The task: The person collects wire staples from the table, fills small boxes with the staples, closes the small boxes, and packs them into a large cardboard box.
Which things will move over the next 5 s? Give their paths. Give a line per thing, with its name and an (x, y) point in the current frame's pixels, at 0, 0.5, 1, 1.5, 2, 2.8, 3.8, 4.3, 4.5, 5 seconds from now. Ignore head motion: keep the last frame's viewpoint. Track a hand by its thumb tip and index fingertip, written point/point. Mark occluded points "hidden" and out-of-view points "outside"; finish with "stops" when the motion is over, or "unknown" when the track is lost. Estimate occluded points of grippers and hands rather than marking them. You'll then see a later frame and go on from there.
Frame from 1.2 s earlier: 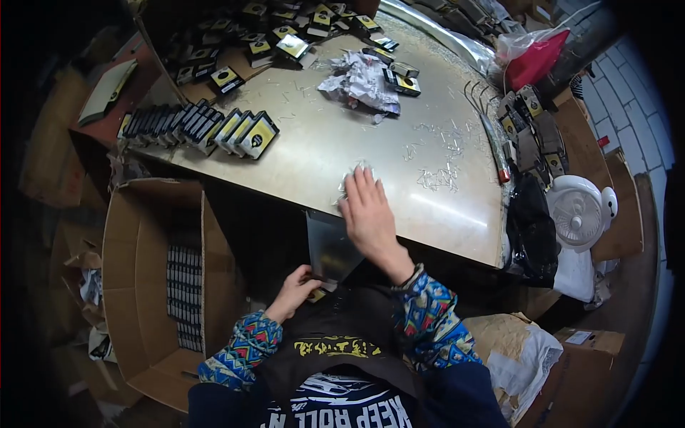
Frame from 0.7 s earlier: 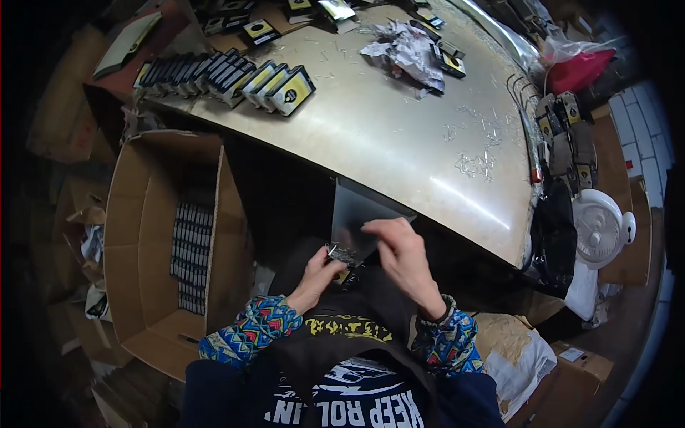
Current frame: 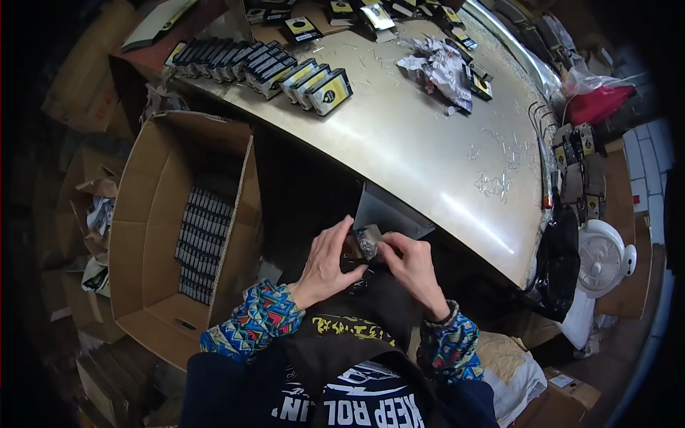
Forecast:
small black and yellow box: (361, 249) (360, 239) (364, 240) (361, 235) (367, 233) (340, 105) stops
small black and yellow box: hidden hidden hidden hidden hidden hidden (305, 212) (351, 277) (352, 274) (336, 270)
pile of wire staples: (495, 179) (495, 179) (495, 179) (495, 179) (495, 179) (507, 157) (454, 165) (395, 208) (361, 260) (337, 266)
left hand: (360, 269)/(352, 220) (371, 256)/(354, 212) (371, 255)/(366, 225) (369, 249)/(360, 214) (369, 243)/(361, 213) (303, 34)/(321, 22) (303, 191)/(312, 187) (349, 258)/(354, 254) (349, 261)/(353, 255) (340, 283)/(335, 244)
right hand: (381, 245)/(381, 238) (367, 251)/(373, 225) (374, 250)/(379, 228) (374, 245)/(372, 230) (376, 236)/(378, 225) (481, 181)/(489, 164) (461, 167)/(473, 146) (384, 214)/(393, 190) (399, 239)/(392, 224) (359, 270)/(357, 254)

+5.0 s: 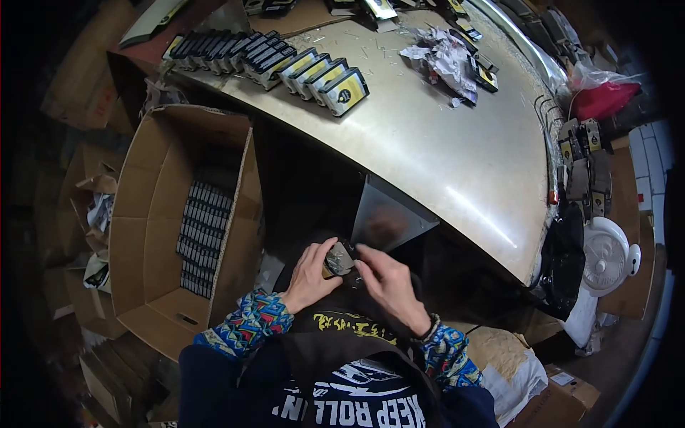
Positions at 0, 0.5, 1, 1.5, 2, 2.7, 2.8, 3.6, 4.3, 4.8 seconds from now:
small black and yellow box: (338, 264) (368, 238) (369, 240) (369, 234) (350, 83) (339, 96) (339, 96) (339, 96) (326, 81) (328, 81)
pile of wire staples: (338, 260) (368, 228) hidden hidden hidden hidden hidden hidden hidden hidden
left hand: (342, 278)/(337, 238) (377, 253)/(363, 209) (380, 251)/(366, 219) (377, 241)/(366, 214) (346, 103)/(331, 63) outside/(259, 1) (246, 0)/(232, 5) (206, 34)/(178, 36) (223, 36)/(193, 39) (213, 33)/(195, 35)
right hand: (361, 265)/(359, 249) (381, 248)/(383, 230) (380, 241)/(381, 228) (380, 239)/(380, 227) (371, 72)/(363, 72) (277, 29)/(273, 35) (264, 32)/(263, 37) (374, 92)/(370, 104) (315, 65)/(324, 85) (316, 67)/(326, 85)

